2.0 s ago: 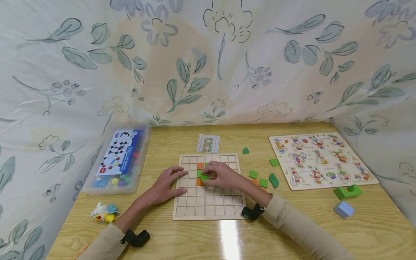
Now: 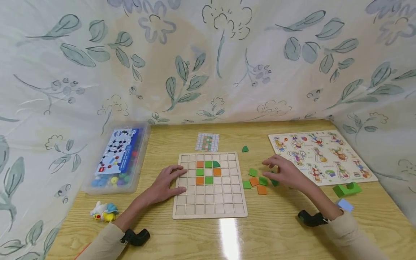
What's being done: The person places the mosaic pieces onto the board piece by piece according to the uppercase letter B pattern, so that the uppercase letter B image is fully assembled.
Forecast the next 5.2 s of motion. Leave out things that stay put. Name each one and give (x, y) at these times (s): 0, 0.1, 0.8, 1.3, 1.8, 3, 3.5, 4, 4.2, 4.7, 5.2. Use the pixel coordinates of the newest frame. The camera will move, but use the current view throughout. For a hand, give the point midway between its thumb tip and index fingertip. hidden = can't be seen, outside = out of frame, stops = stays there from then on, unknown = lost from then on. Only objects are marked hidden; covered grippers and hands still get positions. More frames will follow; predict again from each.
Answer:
dark green quarter-circle tile: (275, 183) (275, 183) (274, 181) (275, 182) (274, 186) (273, 186) (272, 186) (273, 186) (274, 187) (250, 177) (216, 173)
right hand: (264, 171) (268, 174) (276, 185) (276, 185) (276, 189) (272, 189) (273, 189) (273, 191) (272, 192) (248, 183) (215, 179)

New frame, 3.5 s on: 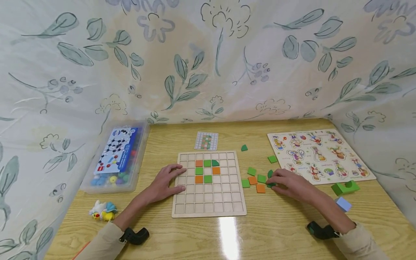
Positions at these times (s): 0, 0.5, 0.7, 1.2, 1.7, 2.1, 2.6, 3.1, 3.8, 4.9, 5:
dark green quarter-circle tile: (271, 185) (272, 185) (273, 186) (249, 176) (215, 172) (217, 177) stops
right hand: (272, 188) (271, 190) (271, 191) (247, 182) (214, 178) (215, 183) (217, 183) (235, 176) (256, 178) (254, 174) (254, 174)

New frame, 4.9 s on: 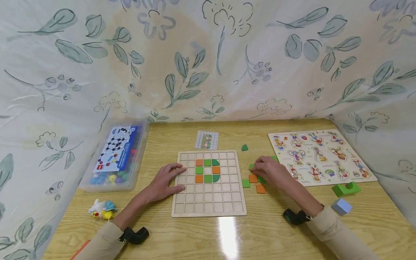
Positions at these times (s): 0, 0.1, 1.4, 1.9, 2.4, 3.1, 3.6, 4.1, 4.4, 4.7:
light green square tile: (252, 168) (252, 167) (249, 170) (211, 178) (194, 186) (196, 187) stops
right hand: (254, 174) (254, 174) (249, 173) (214, 179) (195, 188) (197, 191) (198, 191) (199, 192) stops

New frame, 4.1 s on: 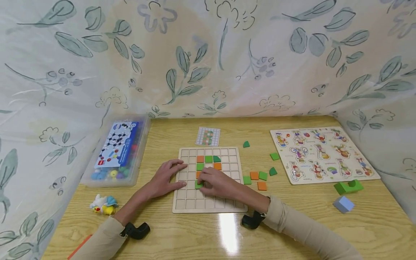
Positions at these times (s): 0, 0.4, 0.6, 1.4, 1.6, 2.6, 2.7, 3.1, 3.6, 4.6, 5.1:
orange square tile: (262, 186) (262, 186) (262, 186) (262, 186) (262, 186) (262, 186) (262, 186) (262, 186) (261, 186) (252, 188) (225, 187)
right hand: (201, 188) (203, 188) (203, 188) (205, 178) (219, 171) (261, 176) (263, 177) (266, 177) (263, 191) (253, 190) (225, 190)

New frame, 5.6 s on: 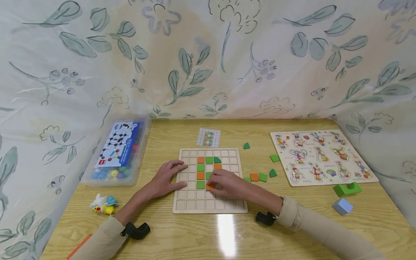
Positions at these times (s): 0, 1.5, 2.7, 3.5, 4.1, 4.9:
right hand: (210, 190) (247, 174) (270, 174) (272, 175) stops

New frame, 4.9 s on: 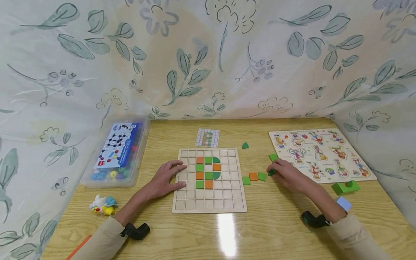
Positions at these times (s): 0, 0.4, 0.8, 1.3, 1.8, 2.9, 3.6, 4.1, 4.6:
dark green quarter-circle tile: (272, 173) (273, 172) (276, 173) (246, 179) (221, 184) (217, 185) stops
right hand: (272, 175) (273, 176) (275, 178) (249, 181) (221, 185) (216, 186) (219, 189) (233, 181) (244, 173)

